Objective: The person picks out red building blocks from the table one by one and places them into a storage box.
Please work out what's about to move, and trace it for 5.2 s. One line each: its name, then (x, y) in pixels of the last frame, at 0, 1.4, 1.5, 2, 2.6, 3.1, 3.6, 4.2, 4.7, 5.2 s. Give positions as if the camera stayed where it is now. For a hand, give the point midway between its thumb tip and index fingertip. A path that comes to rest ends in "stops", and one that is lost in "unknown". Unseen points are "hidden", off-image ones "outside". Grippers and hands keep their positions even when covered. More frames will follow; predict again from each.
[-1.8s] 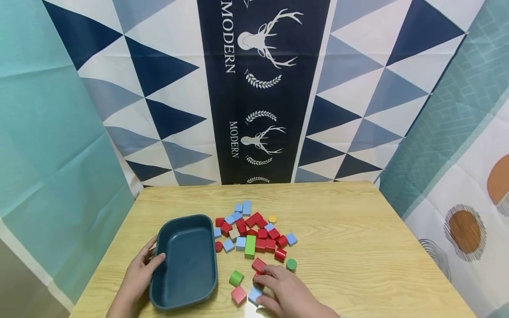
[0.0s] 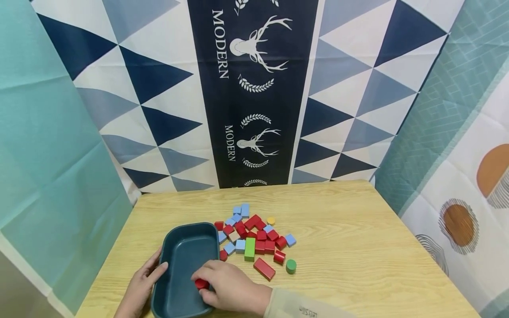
red cylinder block: (201, 284) hidden hidden (208, 297) stops
red cube block: (239, 297) (239, 297) (239, 297) (239, 297) (239, 304) (238, 305) (234, 249) (209, 275) (209, 282) (210, 282)
right hand: (203, 285) (203, 299) (202, 298) (253, 268) (243, 309) (243, 308) (237, 250) (215, 278) (216, 285) (217, 285)

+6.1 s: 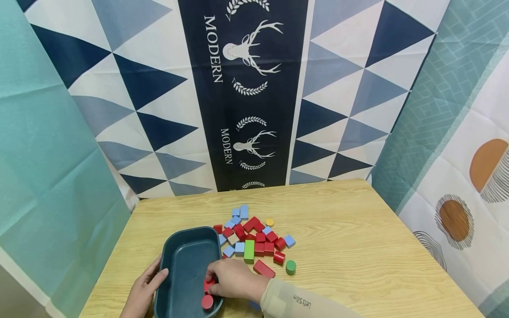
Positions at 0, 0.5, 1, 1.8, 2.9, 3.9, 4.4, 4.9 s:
red cube block: (218, 229) (218, 229) (218, 229) hidden hidden (199, 266) (203, 273) (203, 273)
right hand: (216, 288) (216, 288) (220, 242) (227, 230) (237, 236) (207, 269) (212, 276) (211, 278)

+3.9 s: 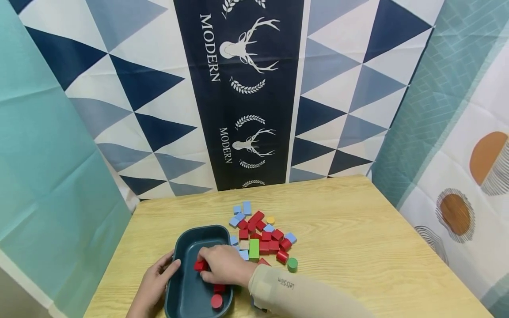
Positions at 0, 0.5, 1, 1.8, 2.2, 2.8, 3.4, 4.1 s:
red cube block: (200, 266) (204, 272) stops
short red cylinder block: (227, 260) (227, 260) (227, 260) (227, 260) (227, 260) (227, 260) (234, 261) (234, 252)
right hand: (208, 268) (213, 276) (212, 277) (209, 276) (205, 270) (245, 240) (240, 268) (241, 258)

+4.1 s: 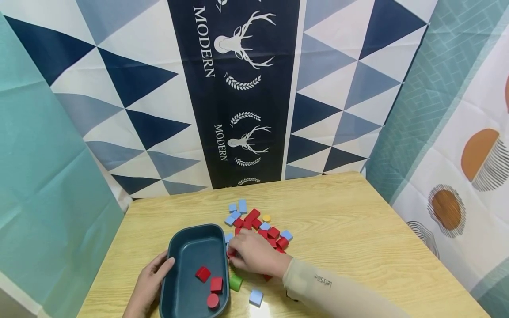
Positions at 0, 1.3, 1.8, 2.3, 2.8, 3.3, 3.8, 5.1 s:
short red cylinder block: (231, 251) (207, 264) stops
long red rectangular block: (262, 265) (262, 265) (262, 265) (262, 265) (262, 265) (260, 268) (260, 267) (249, 247)
right hand: (238, 257) (216, 266) (218, 267) (213, 268) (233, 241) (270, 267) (270, 274) (257, 251)

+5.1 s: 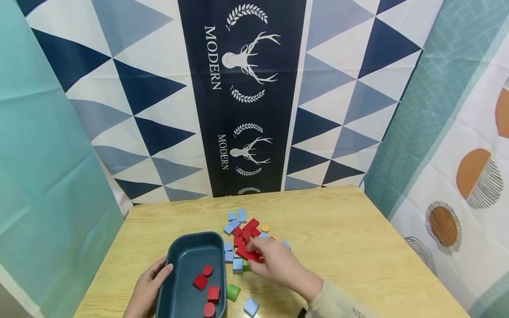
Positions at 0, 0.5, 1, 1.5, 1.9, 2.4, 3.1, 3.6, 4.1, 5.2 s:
long red rectangular block: (248, 254) (193, 256) (197, 261) (197, 261) (197, 261) (197, 260) (202, 261) stops
red cylinder block: (277, 265) (277, 265) (277, 265) (277, 265) (277, 265) (277, 265) (277, 265) (278, 264) (274, 264) (226, 260)
right hand: (255, 259) (202, 258) (208, 263) (210, 260) (211, 261) (210, 261) (253, 231) (283, 261) (280, 266) (225, 261)

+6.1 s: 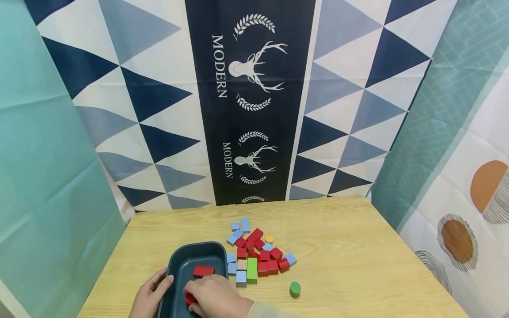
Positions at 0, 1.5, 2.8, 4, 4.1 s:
right hand: (193, 303) (196, 307) (197, 285) (253, 244) (254, 244)

